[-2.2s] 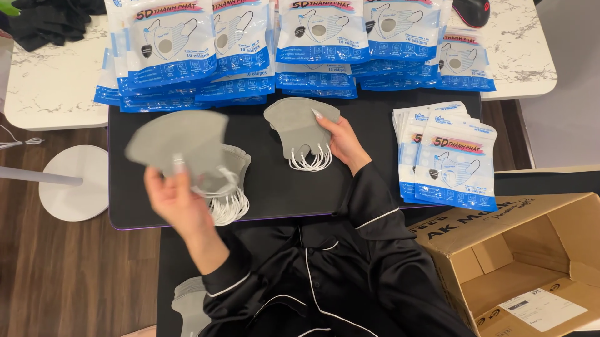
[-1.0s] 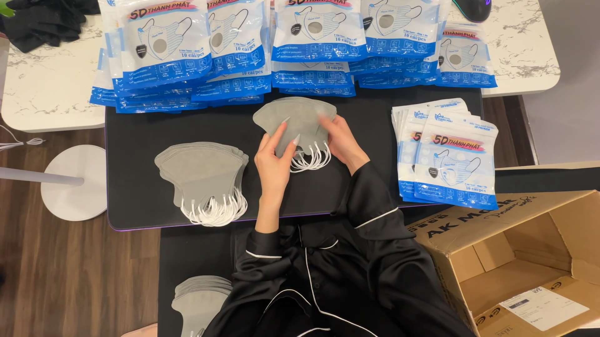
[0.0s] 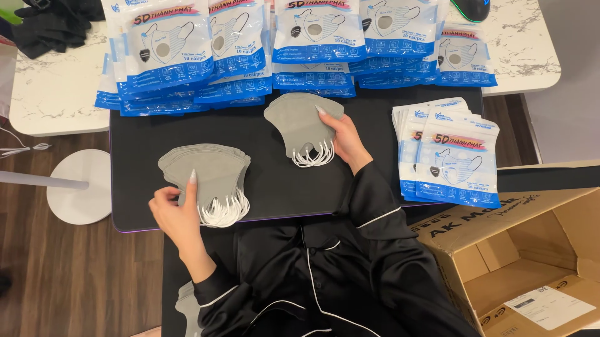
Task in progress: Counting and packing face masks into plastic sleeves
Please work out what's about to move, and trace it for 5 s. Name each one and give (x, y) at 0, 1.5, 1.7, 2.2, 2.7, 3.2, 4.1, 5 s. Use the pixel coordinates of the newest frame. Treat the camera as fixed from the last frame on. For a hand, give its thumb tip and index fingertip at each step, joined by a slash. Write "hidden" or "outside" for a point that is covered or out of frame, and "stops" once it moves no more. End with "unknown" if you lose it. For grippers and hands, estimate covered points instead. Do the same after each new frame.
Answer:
grey face mask: (204, 172) (233, 154) (298, 126) (301, 118) (301, 120) (303, 121) (306, 116) (309, 109)
grey face mask: hidden hidden (202, 173) (202, 173) (202, 173) (202, 173) (199, 173) (284, 151)
left hand: (195, 179)/(178, 195) (218, 164)/(218, 181) (271, 140)/(270, 145) (296, 123)/(273, 117) (298, 131)/(270, 118) (192, 175)/(153, 181) (178, 182)/(169, 197) (267, 148)/(240, 122)

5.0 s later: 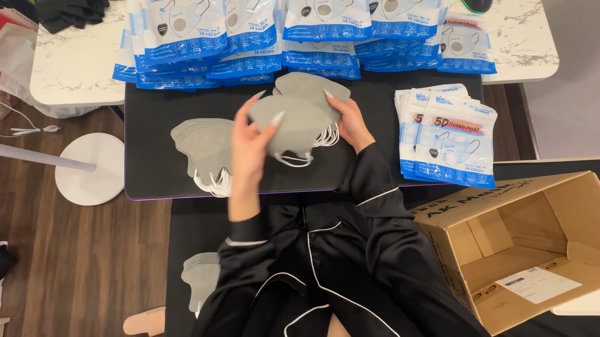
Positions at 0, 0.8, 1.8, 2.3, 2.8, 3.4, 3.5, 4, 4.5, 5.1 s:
stack of grey face masks: (314, 96) (308, 105) (307, 101) (307, 102) (310, 104) (312, 104) (309, 104) (313, 102) (316, 121) (316, 107)
grey face mask: (292, 124) (307, 100) (308, 98) (307, 99) (311, 101) hidden hidden hidden hidden hidden
grey face mask: (208, 147) (208, 147) (210, 146) (188, 154) (241, 139) (308, 99) (305, 100) (313, 100) (316, 119) (316, 105)
left hand: (276, 120)/(251, 96) (298, 106)/(263, 83) (189, 150)/(184, 163) (158, 156)/(161, 161) (217, 137)/(219, 153) (305, 101)/(291, 104) (306, 103)/(291, 104) (306, 98)/(258, 82) (280, 95)/(293, 106) (224, 136)/(199, 141)

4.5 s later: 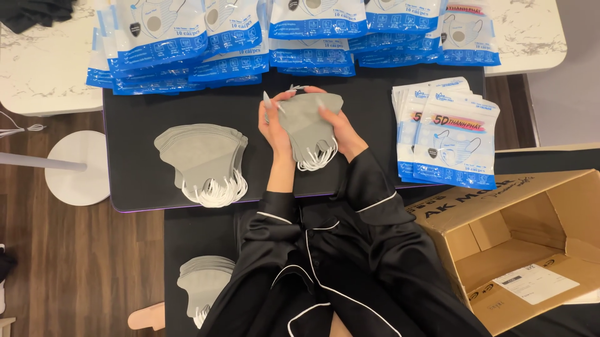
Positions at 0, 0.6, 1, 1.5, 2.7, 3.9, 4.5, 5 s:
stack of grey face masks: (308, 125) (308, 108) (309, 108) (309, 106) (309, 105) (306, 107) stops
grey face mask: (308, 123) (308, 105) (309, 105) (309, 104) hidden hidden hidden hidden
grey face mask: (201, 154) (201, 154) (201, 153) (194, 155) (307, 101) (307, 104) stops
grey face mask: hidden hidden hidden hidden (202, 154) (200, 152) (190, 155) (188, 150)
left hand: (267, 101)/(282, 110) (210, 148)/(182, 155) (190, 160)/(178, 170) (173, 161)/(166, 166) (289, 100)/(284, 104) (189, 153)/(167, 167) (151, 160)/(154, 176) (158, 155)/(169, 163)
right hand: (312, 102)/(305, 87) (315, 99)/(318, 87) (315, 98)/(317, 87) (314, 99)/(318, 88) (352, 88)/(322, 85) (312, 94)/(316, 86) stops

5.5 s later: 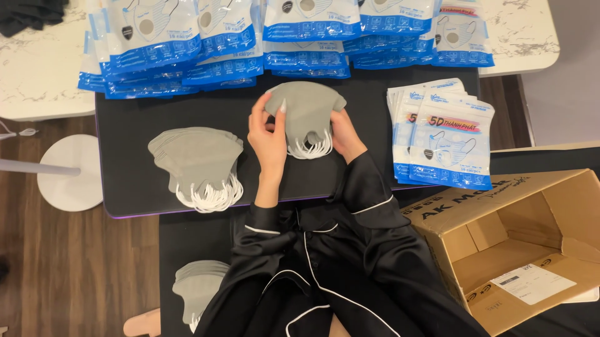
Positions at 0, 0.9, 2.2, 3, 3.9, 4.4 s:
stack of grey face masks: (307, 115) (296, 139) (302, 144) (306, 141) (368, 148) (489, 183)
grey face mask: (305, 109) (296, 136) hidden hidden hidden hidden
left hand: (278, 108)/(264, 93) (267, 121)/(276, 105) (268, 102)/(292, 106) (299, 129)/(304, 113) (371, 143)/(360, 120) (415, 138)/(388, 121)
right hand: (315, 102)/(318, 91) (329, 114)/(335, 103) (307, 130)/(313, 131) (313, 139)/(329, 131) (354, 161)/(359, 150) (470, 177)/(490, 175)

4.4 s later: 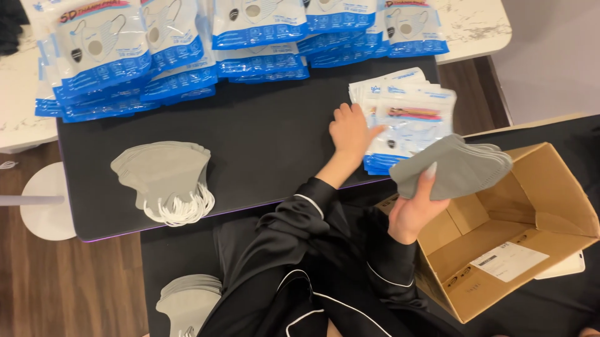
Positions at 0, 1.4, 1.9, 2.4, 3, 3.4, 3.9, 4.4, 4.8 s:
stack of grey face masks: (452, 168) (310, 195) (353, 167) (326, 162) (306, 195) (317, 194) (318, 176) (311, 165) (305, 167)
blue and white plastic mask sleeve: (411, 129) (288, 141) (249, 129) (273, 135) (267, 123) (280, 135) (248, 111) (245, 119) (276, 121)
left hand: (385, 131)/(357, 117) (257, 145)/(271, 136) (247, 154)/(256, 133) (271, 166)/(256, 123) (267, 153)/(270, 132) (267, 161)/(272, 138) (266, 160)/(267, 149) (276, 165)/(287, 157) (290, 183)/(302, 174)
right hand: (433, 164)/(453, 160) (321, 171)/(325, 171) (346, 176)/(358, 167) (319, 177)/(337, 160) (308, 210)/(300, 162) (318, 202)/(300, 146) (313, 182)/(305, 151) (298, 165)/(297, 143) (299, 175)/(306, 135)

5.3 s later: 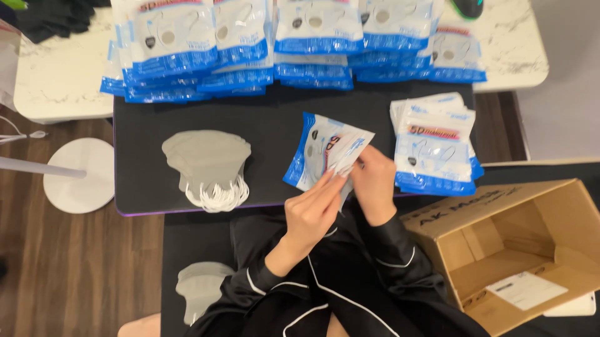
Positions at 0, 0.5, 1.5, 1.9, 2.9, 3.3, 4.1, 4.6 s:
grey face mask: (206, 157) (206, 157) (206, 157) (206, 157) (206, 157) (206, 157) (207, 158) (191, 159)
blue and white plastic mask sleeve: (328, 156) (308, 156) (317, 222) (319, 217) (469, 48) (462, 46) stops
left hand: (333, 185)/(345, 178) (294, 170)/(280, 163) (329, 210)/(316, 212) (316, 209)/(311, 206) (207, 175)/(213, 157) (196, 159)/(165, 171) (189, 158)/(179, 168) (156, 162)/(166, 178)
right hand: (353, 153)/(351, 155) (298, 212)/(332, 147) (327, 217)/(342, 219) (332, 219)/(332, 202) (476, 64)/(486, 64) (471, 66)/(512, 53) (311, 154)/(309, 137) (329, 133)/(318, 125)

